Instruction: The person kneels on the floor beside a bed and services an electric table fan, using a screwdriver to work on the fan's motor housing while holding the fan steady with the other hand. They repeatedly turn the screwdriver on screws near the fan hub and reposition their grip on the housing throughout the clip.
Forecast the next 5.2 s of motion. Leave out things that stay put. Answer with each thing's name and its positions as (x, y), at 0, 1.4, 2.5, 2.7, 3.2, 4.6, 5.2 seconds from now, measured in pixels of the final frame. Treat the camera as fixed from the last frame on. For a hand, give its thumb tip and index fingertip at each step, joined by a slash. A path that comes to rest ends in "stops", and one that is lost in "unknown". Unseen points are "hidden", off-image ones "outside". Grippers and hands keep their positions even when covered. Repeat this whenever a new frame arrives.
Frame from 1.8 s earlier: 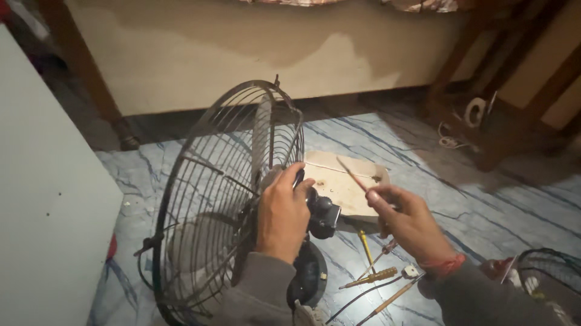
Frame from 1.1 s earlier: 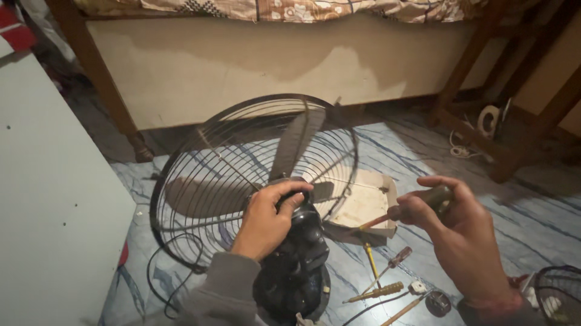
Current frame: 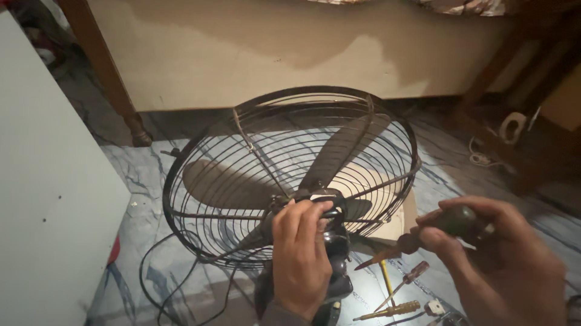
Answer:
green-handled screwdriver: (419, 237) (401, 232) (391, 225) (390, 225) (388, 226) (381, 230) (377, 230)
right hand: (434, 233)/(447, 207) (418, 238)/(409, 204) (399, 224)/(396, 181) (398, 226)/(395, 182) (400, 226)/(395, 183) (396, 225)/(398, 189) (386, 218)/(390, 184)

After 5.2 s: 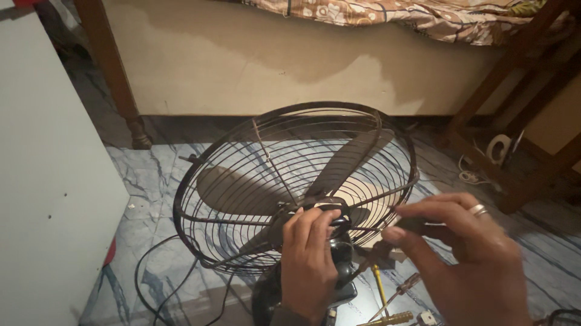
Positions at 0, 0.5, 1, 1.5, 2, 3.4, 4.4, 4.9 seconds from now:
right hand: (394, 233)/(398, 203) (401, 232)/(401, 204) (400, 236)/(400, 204) (403, 232)/(407, 203) (401, 240)/(399, 205) (402, 241)/(401, 203) (400, 242)/(398, 206) (397, 240)/(397, 203)

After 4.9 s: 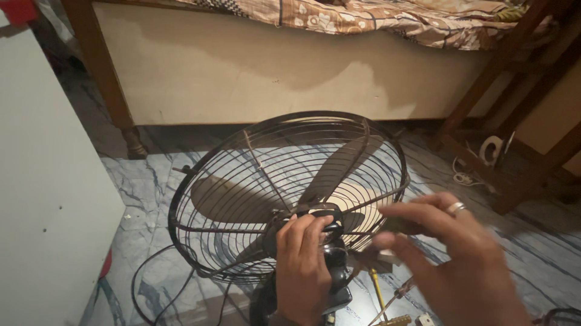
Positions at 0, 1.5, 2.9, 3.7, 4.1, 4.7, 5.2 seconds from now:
green-handled screwdriver: (373, 248) (379, 250) (381, 253) (379, 253) (394, 251) (427, 272) (386, 277)
right hand: (386, 243)/(384, 206) (389, 245)/(390, 216) (394, 247)/(396, 210) (394, 247)/(395, 214) (410, 239)/(413, 212) (465, 255)/(452, 245) (353, 280)/(360, 291)

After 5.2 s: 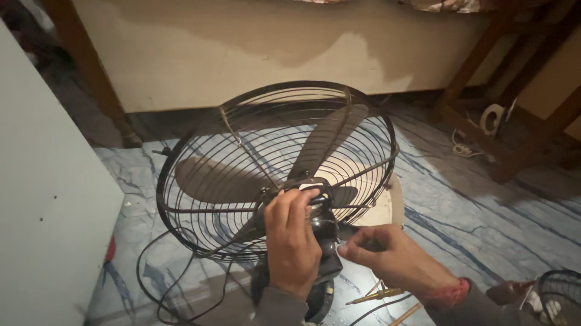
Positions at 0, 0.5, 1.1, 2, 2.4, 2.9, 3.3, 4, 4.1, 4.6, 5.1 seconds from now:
green-handled screwdriver: (374, 245) (359, 239) (377, 237) (399, 235) (391, 238) (405, 236) (407, 225) (384, 218) (384, 218) (377, 218) (367, 220)
right hand: (342, 249)/(350, 260) (339, 253)/(343, 255) (351, 229)/(349, 229) (422, 216)/(407, 226) (416, 217)/(401, 223) (422, 218)/(421, 215) (426, 206)/(427, 198) (398, 208)/(396, 186) (398, 210)/(396, 187) (391, 212)/(387, 190) (371, 213)/(373, 180)

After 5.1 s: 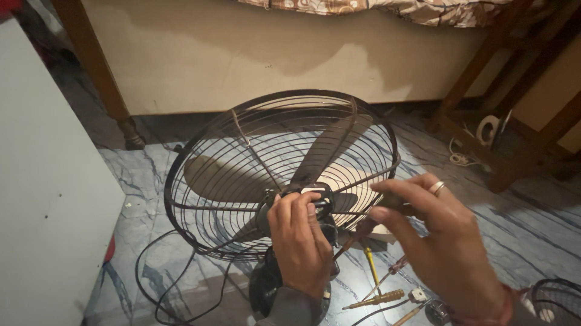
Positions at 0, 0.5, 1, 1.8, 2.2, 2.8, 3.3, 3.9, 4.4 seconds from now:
green-handled screwdriver: (369, 223) (352, 226) (350, 224) (344, 225) (377, 214) (381, 220) (387, 220) (378, 222) (372, 225)
right hand: (373, 215)/(376, 184) (359, 216)/(359, 186) (359, 210)/(358, 181) (349, 215)/(344, 184) (395, 200)/(397, 176) (403, 207)/(411, 188) (413, 210)/(421, 189) (402, 215)/(407, 194) (389, 224)/(395, 201)

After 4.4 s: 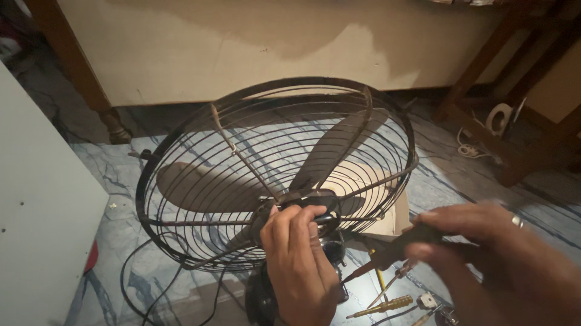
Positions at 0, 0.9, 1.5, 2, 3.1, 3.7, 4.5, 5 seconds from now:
green-handled screwdriver: (396, 250) (399, 241) (402, 253) (412, 293) (397, 277) (428, 246) (402, 242) (399, 242)
right hand: (417, 248)/(427, 220) (429, 232)/(442, 212) (426, 254)/(442, 236) (433, 296)/(441, 278) (364, 303)/(352, 278) (474, 215)/(445, 215) (421, 237)/(430, 208) (410, 244)/(419, 215)

